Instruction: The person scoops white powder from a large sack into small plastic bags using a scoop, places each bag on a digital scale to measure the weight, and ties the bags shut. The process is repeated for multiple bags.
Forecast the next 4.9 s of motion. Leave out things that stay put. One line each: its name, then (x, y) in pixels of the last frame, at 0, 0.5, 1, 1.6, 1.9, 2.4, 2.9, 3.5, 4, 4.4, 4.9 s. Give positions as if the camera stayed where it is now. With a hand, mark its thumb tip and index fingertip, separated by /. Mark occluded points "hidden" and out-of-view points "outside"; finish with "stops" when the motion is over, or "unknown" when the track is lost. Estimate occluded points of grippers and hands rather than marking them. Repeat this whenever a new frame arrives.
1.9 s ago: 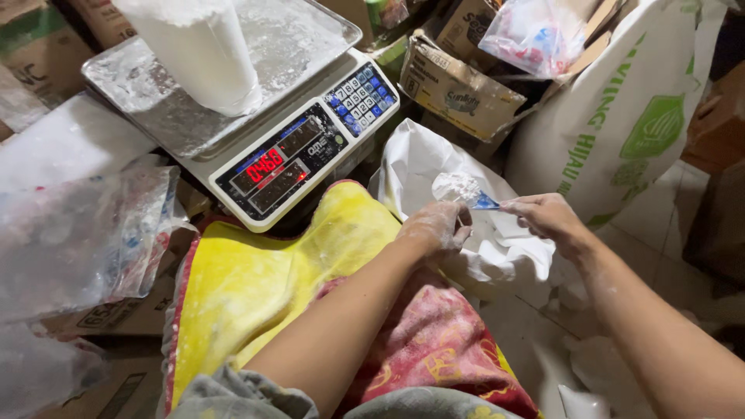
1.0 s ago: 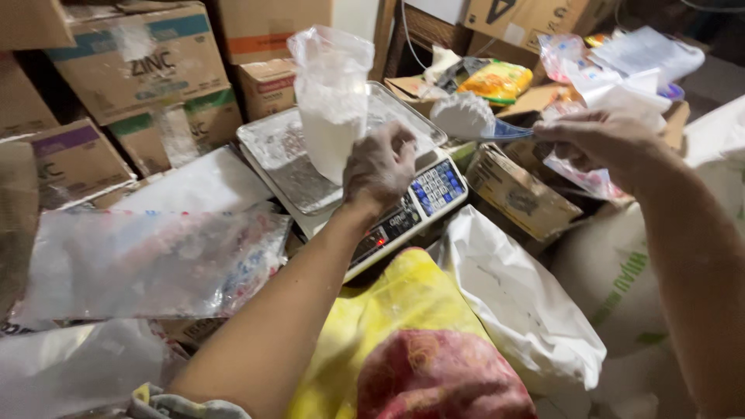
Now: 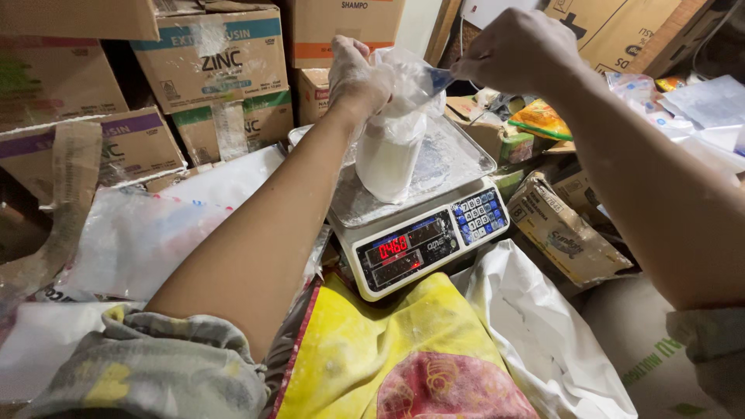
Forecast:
blue plastic scoop: (435, 78) (441, 75) (456, 150) (509, 251) (570, 310) (561, 354) (711, 222) (719, 210) (702, 207) (694, 217) (694, 217)
left hand: (386, 67)/(362, 48) (340, 92)/(331, 99) (346, 144)/(348, 149) (455, 214)/(451, 213) (535, 296)/(526, 286) (553, 336)/(543, 314) (554, 324)/(544, 303) (543, 295)/(533, 278) (476, 213)/(469, 198) (381, 96)/(363, 97) (386, 55)/(385, 84)
right hand: (459, 68)/(464, 61) (494, 85)/(496, 76) (498, 174)/(483, 184) (537, 287)/(522, 293) (589, 350)/(591, 342) (584, 389)/(583, 385) (707, 254)/(694, 254) (695, 222)/(686, 217) (671, 223)/(722, 205) (513, 146)/(526, 132) (430, 78)/(426, 86)

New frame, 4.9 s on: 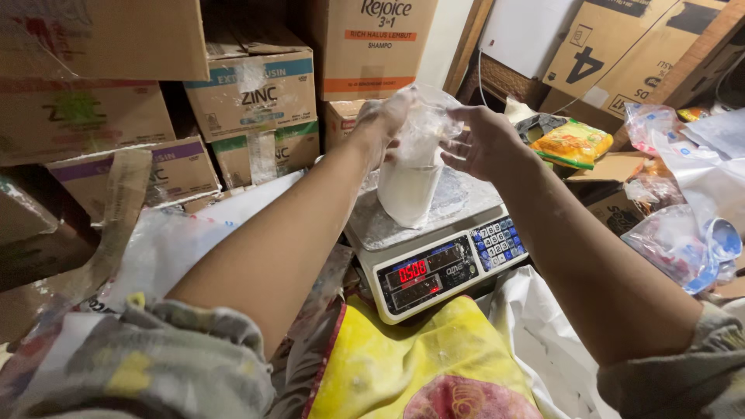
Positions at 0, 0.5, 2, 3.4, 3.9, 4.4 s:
small clear bag of white powder: (413, 159) (414, 152) (412, 165) (556, 348) (552, 344) (538, 338)
left hand: (413, 93)/(411, 118) (389, 85)/(405, 76) (415, 81)/(427, 59) (592, 256)/(616, 282) (600, 260)/(589, 293) (614, 258)/(615, 281)
right hand: (452, 113)/(448, 120) (468, 94)/(462, 92) (421, 110)/(416, 131) (638, 294)/(647, 258) (651, 273)/(647, 272) (632, 283)/(628, 241)

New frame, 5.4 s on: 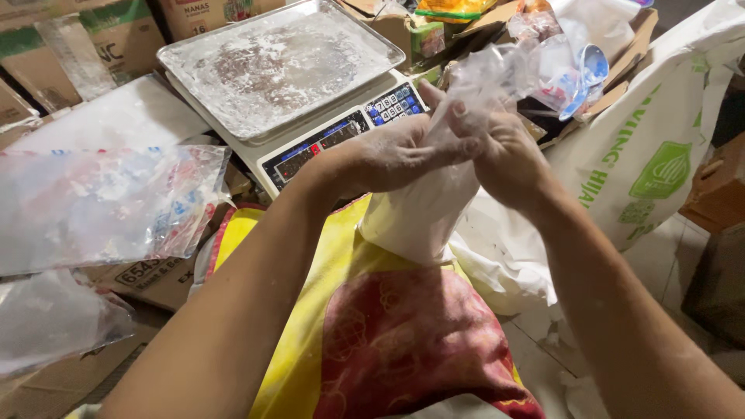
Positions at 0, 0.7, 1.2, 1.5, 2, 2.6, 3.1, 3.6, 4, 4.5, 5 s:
small clear bag of white powder: (431, 189) (416, 187) (405, 198) (372, 218) (389, 237) (412, 264) (387, 246) (397, 153) (393, 189) (436, 224) (432, 234)
left hand: (469, 151)/(460, 164) (457, 101)/(452, 121) (447, 137)/(452, 140) (443, 154)/(423, 177) (434, 355)/(445, 340) (373, 290)/(388, 285) (390, 136)/(403, 137) (381, 149)/(388, 143) (392, 157)/(400, 155) (447, 179)/(447, 160) (438, 167)/(433, 154)
right hand: (462, 111)/(427, 122) (473, 45)/(493, 23) (415, 119)/(423, 88) (400, 177)/(441, 124) (519, 345)/(570, 339) (474, 276)/(488, 274) (417, 155)/(388, 152) (382, 168)/(370, 171) (404, 176)/(406, 173) (474, 157)/(452, 170) (450, 141)/(438, 158)

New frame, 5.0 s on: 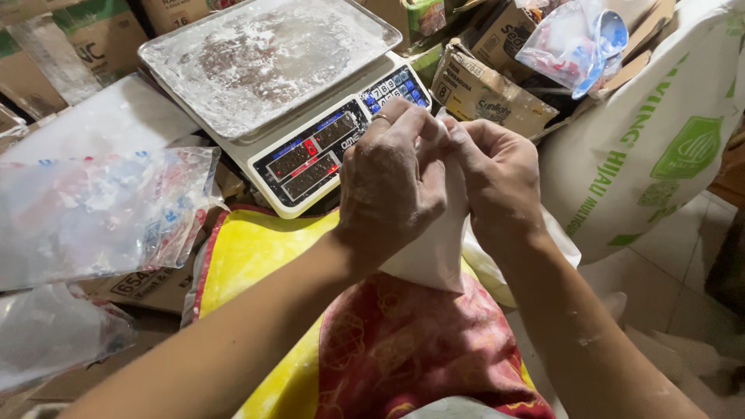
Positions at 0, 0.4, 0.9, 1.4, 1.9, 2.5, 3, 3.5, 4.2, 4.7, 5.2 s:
small clear bag of white powder: (435, 227) (441, 226) (435, 229) (437, 223) (425, 214) (424, 216) (424, 221) (445, 242) (426, 218) (433, 220) (426, 202)
left hand: (439, 154)/(433, 140) (433, 140)/(431, 130) (427, 161)/(433, 149) (420, 137)/(399, 106) (430, 135)/(411, 114) (446, 132)/(438, 140) (435, 107)/(422, 116) (471, 141)/(474, 121) (461, 125)/(465, 153) (448, 144)/(450, 172) (425, 209)/(403, 144)
right hand: (453, 125)/(440, 143) (444, 142)/(435, 136) (433, 156)/(429, 148) (437, 149)/(441, 146) (457, 149)/(433, 138) (459, 159)/(451, 132) (448, 164)/(449, 146) (439, 159)/(441, 163) (466, 106)/(456, 144) (489, 104)/(497, 141) (469, 198)/(423, 179)

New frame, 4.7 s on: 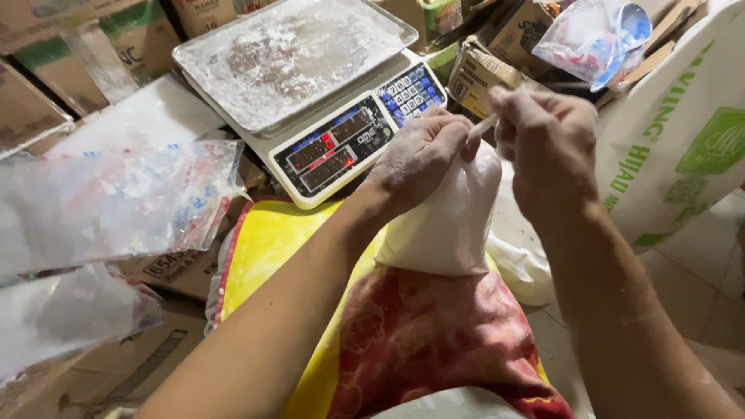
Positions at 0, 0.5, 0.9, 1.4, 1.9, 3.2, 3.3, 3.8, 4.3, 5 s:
small clear bag of white powder: (445, 212) (437, 194) (469, 201) (575, 287) (660, 417) outside outside hidden hidden hidden
left hand: (460, 136)/(462, 165) (436, 200)/(415, 137) (473, 237)/(454, 165) (563, 224)/(546, 221) outside/(638, 334) outside outside (599, 355)/(585, 347) (427, 247)/(421, 236) (252, 248)/(231, 242)
right hand: (501, 94)/(509, 131) (481, 189)/(435, 172) (480, 227)/(467, 193) (624, 291)/(574, 271) outside/(641, 415) outside outside outside (594, 315)/(600, 302) (426, 217)/(422, 206)

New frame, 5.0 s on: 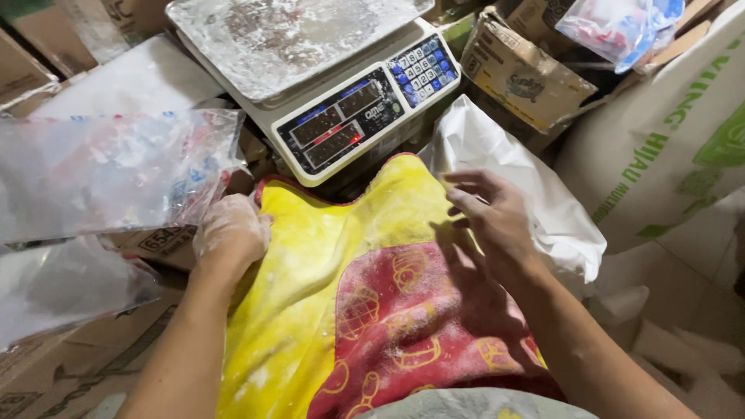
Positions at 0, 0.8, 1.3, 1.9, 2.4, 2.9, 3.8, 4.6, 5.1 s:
left hand: (270, 218)/(247, 212) (251, 219)/(255, 221) (244, 258)/(248, 240) (222, 286)/(227, 269) (170, 255)/(148, 259) (181, 200)/(144, 178) (162, 210)/(134, 168) (157, 197)/(123, 168) (161, 194)/(125, 169)
right hand: (453, 194)/(448, 182) (387, 176)/(388, 160) (388, 171)/(388, 157) (342, 223)/(337, 212) (255, 187)/(252, 182) (244, 187)/(248, 170) (201, 160)/(211, 159) (204, 176)/(216, 182) (235, 165)/(238, 172)

